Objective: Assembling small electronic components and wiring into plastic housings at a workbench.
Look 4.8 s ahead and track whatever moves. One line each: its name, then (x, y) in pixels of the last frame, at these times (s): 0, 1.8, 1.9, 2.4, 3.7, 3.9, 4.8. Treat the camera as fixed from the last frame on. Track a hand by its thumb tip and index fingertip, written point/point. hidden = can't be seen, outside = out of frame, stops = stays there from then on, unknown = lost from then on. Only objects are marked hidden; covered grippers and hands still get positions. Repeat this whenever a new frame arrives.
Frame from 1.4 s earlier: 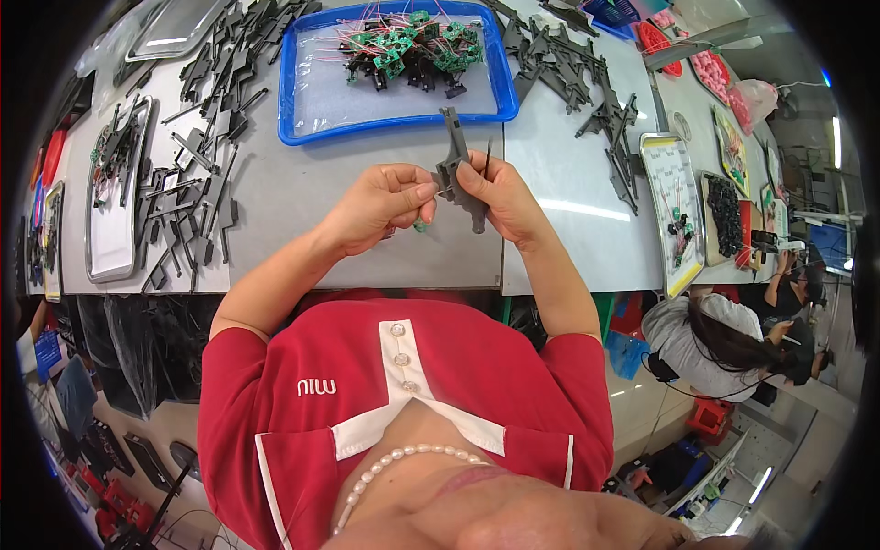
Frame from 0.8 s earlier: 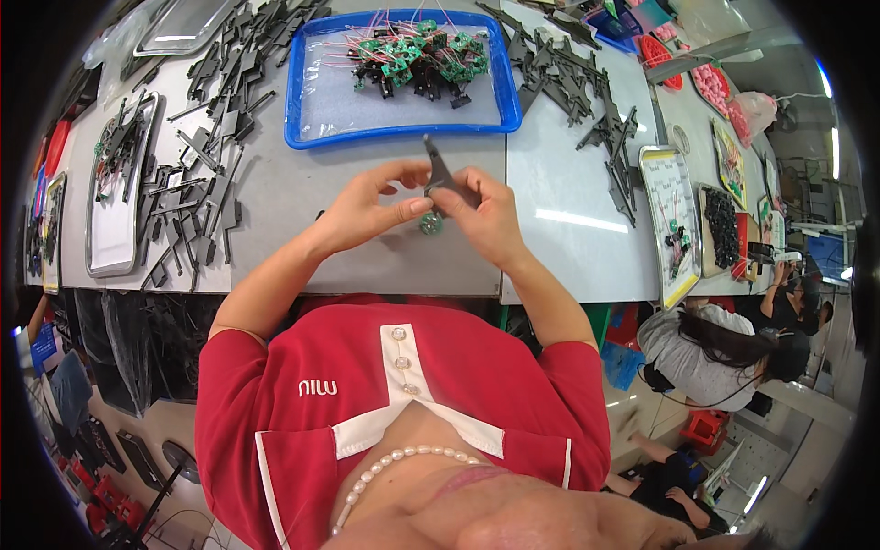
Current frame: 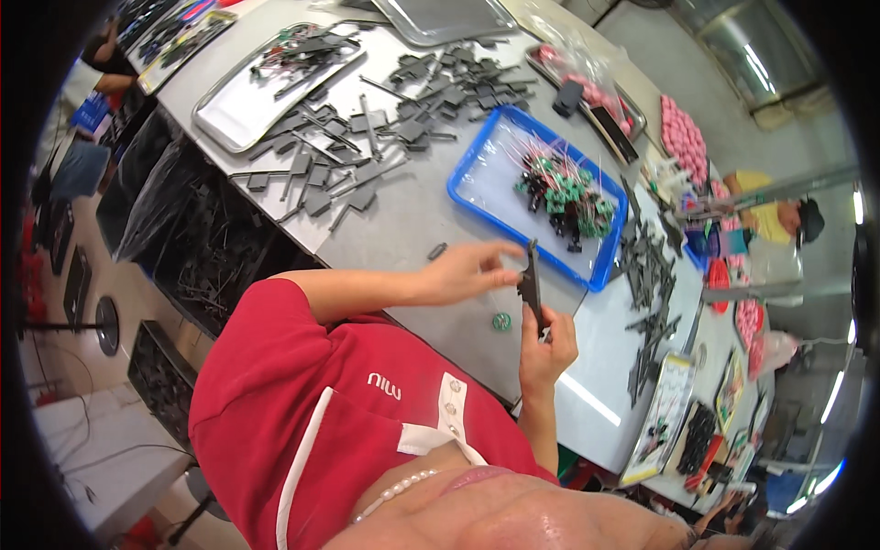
small blue-handled screwdriver: hidden (594, 346) (596, 341) hidden (598, 287) (590, 267) (581, 310)
long gray plastic housing: hidden (420, 77) (420, 77) (436, 65) (509, 239) (511, 247) (488, 214)
green circuit board with red and white wires: hidden hidden hidden (566, 192) (493, 315) (479, 317) (452, 297)
left hand: (512, 282)/(516, 256) (422, 72)/(411, 63) (423, 75)/(411, 65) (430, 64)/(436, 55) (540, 259)/(539, 271) (540, 265)/(541, 277) (515, 165)/(532, 204)
right hand: (528, 312)/(539, 307) (570, 318)/(557, 308) (569, 314)/(557, 306) (548, 191)/(575, 191) (565, 255)/(566, 247) (553, 240)/(563, 228) (540, 289)/(542, 280)

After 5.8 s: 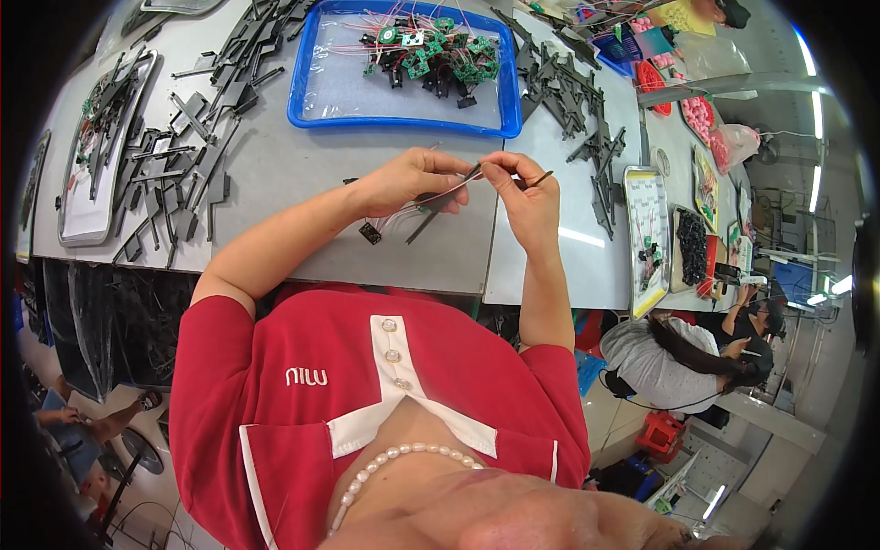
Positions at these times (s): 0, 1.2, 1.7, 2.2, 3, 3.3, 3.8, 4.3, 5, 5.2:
small blue-handled screwdriver: (533, 183) (532, 170) (527, 172) (515, 168) hidden hidden hidden hidden hidden hidden
long gray plastic housing: (440, 205) (432, 207) (428, 203) (426, 197) (420, 183) (418, 180) (418, 173) stops
left hand: (460, 179)/(478, 173) (465, 179)/(477, 180) (465, 172)/(472, 181) (463, 168)/(472, 173) (457, 157)/(469, 157) (453, 156)/(463, 152) (452, 146)/(462, 144) (453, 150)/(466, 150) stops
right hand: (488, 166)/(484, 162) (481, 160)/(481, 156) (476, 157)/(474, 156) (475, 148)/(469, 156) (493, 175)/(476, 134) (491, 179)/(472, 132) (490, 167)/(473, 124) (488, 167)/(468, 126) (483, 164)/(466, 127) (489, 170)/(465, 127)

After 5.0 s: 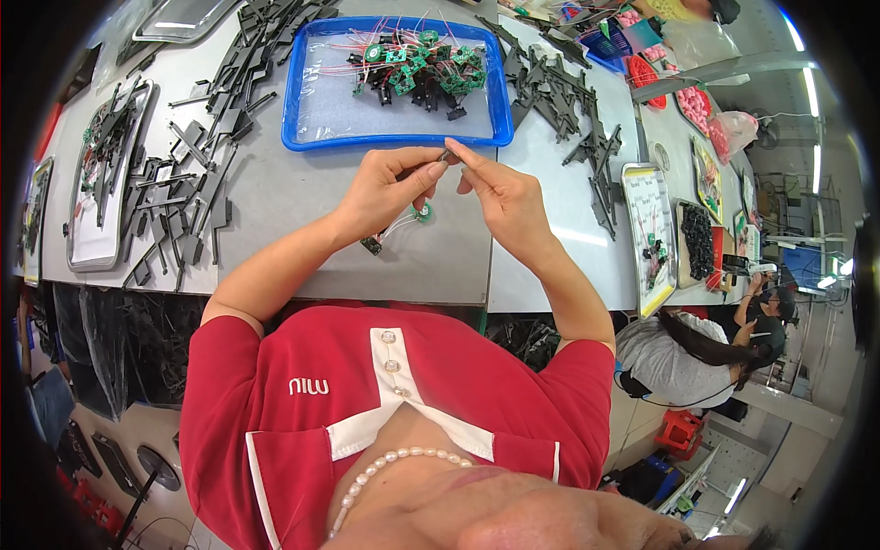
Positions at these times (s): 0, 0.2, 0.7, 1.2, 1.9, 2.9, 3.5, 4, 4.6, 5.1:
small blue-handled screwdriver: hidden hidden (481, 149) (515, 158) hidden (479, 200) (479, 199) (461, 196) (468, 161) (466, 160)
long gray plastic housing: (411, 188) (412, 188) (421, 207) (431, 164) (432, 171) (430, 166) (428, 163) (423, 161) (418, 155) (418, 154)
left hand: (441, 166)/(455, 162) (440, 166)/(452, 162) (445, 182)/(447, 167) (442, 166)/(451, 172) (446, 177)/(440, 183) (446, 172)/(434, 180) (443, 173)/(433, 176) (440, 167)/(429, 170) stops
right hand: (475, 175)/(454, 140) (482, 180)/(453, 140) (461, 148)/(451, 144) (490, 145)/(488, 138) (483, 186)/(465, 175) (487, 182)/(460, 163) (484, 187)/(461, 167) (475, 192)/(453, 161) (494, 172)/(457, 144) (488, 170)/(457, 146)

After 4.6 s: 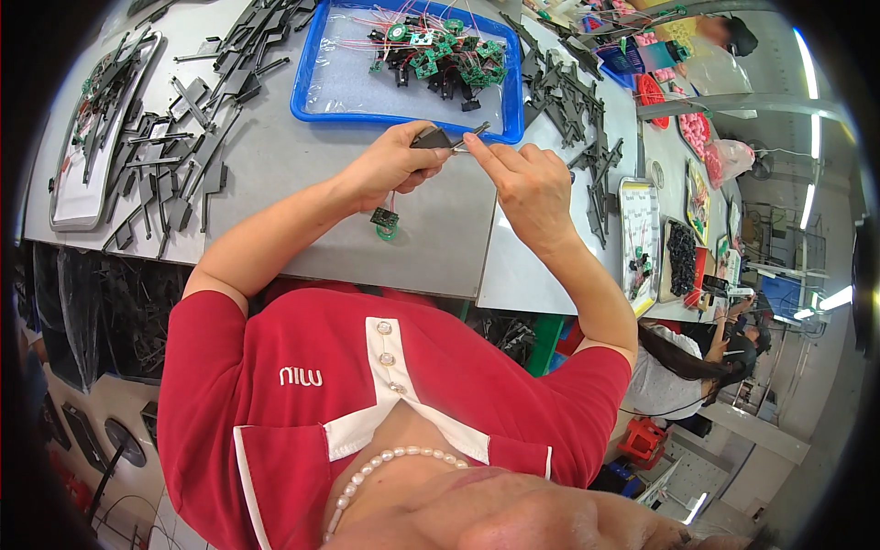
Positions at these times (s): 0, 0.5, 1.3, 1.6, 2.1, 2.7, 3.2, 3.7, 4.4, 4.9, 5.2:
small blue-handled screwdriver: (481, 154) (479, 154) (498, 149) (505, 150) (473, 156) (465, 158) (455, 149) (411, 170) (504, 186) (471, 209) (519, 171)
long gray plastic housing: (432, 142) (431, 141) (424, 125) (423, 99) (403, 113) (385, 121) (355, 165) (329, 160) (292, 152) (424, 160) (420, 186)
green circuit board with red and white wires: (385, 220) (385, 221) (389, 204) (389, 169) (432, 169) (388, 190) (399, 197) (379, 200) (336, 197) (423, 199) (433, 216)
left hand: (448, 153)/(441, 154) (447, 155)/(440, 155) (437, 137)/(429, 141) (435, 113)/(441, 95) (398, 128)/(411, 106) (385, 136)/(385, 115) (333, 155)/(354, 120) (333, 160)/(342, 150) (288, 140)/(305, 129) (453, 137)/(477, 141) (450, 155)/(472, 169)
right hand: (505, 168)/(473, 136) (499, 166)/(471, 138) (480, 153)/(471, 130) (489, 149)/(493, 126) (442, 162)/(436, 141) (438, 157)/(425, 127) (415, 149)/(406, 146) (407, 173)/(390, 154) (482, 185)/(478, 172) (447, 184)/(437, 177) (481, 161)/(482, 150)

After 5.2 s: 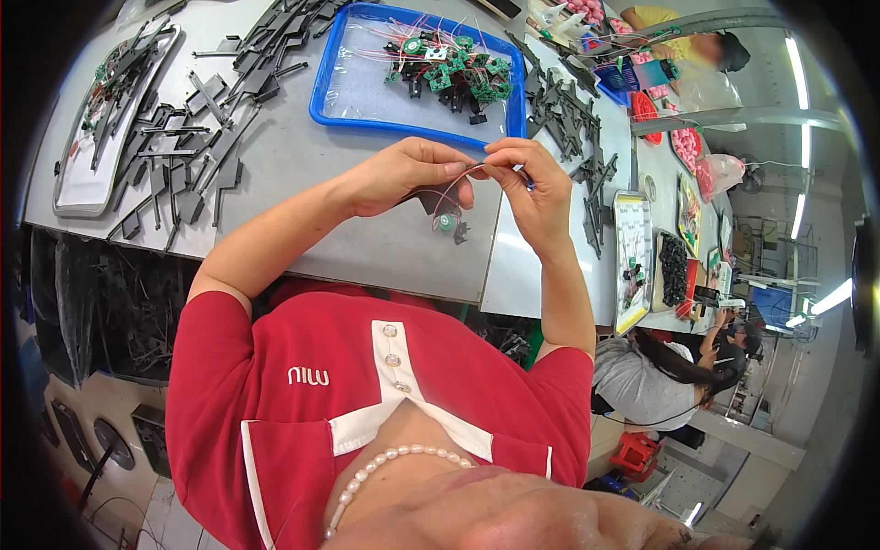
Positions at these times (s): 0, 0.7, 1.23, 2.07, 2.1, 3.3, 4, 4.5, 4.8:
small blue-handled screwdriver: (527, 180) (519, 199) (511, 208) (513, 192) (514, 193) (505, 188) (474, 176) (482, 169) (487, 164)
long gray plastic housing: (435, 191) (428, 197) (420, 204) (419, 191) (420, 191) (417, 185) (416, 179) (412, 177) (421, 185)
left hand: (464, 163)/(483, 177) (457, 180)/(466, 189) (458, 184)/(466, 197) (453, 186)/(454, 183) (453, 187)/(455, 182) (449, 177)/(452, 179) (446, 166)/(453, 162) stops
right hand: (492, 170)/(494, 160) (485, 179)/(484, 170) (481, 185)/(482, 177) (472, 188)/(474, 176) (472, 187)/(474, 177) (471, 178)/(463, 168) (471, 189)/(472, 154) (468, 195)/(466, 152) (467, 174)/(464, 156)

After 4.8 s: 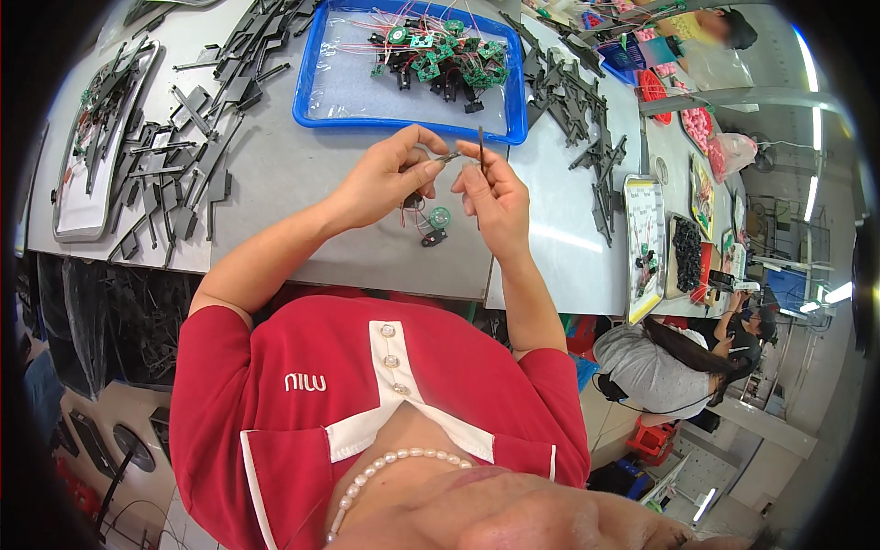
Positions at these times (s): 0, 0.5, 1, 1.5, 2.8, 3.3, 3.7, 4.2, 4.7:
small blue-handled screwdriver: (483, 157) (495, 172) (503, 180) (444, 185) (452, 190) (452, 191) (451, 191) (473, 187) (492, 167)
long gray plastic housing: (414, 183) (421, 177) (422, 182) (418, 189) (416, 195) (417, 194) (416, 194) (415, 193) (435, 157)
left hand: (436, 166)/(442, 157) (432, 169)/(432, 168) (425, 173)/(428, 170) (425, 186)/(426, 183) (419, 182)/(424, 179) (419, 182)/(424, 180) unknown
right hand: (461, 169)/(457, 149) (483, 159)/(475, 162) (479, 171)/(478, 162) (445, 189)/(447, 184) (467, 195)/(442, 182) (473, 195)/(443, 181) (467, 193)/(441, 183) (463, 196)/(440, 187) (471, 165)/(472, 154)

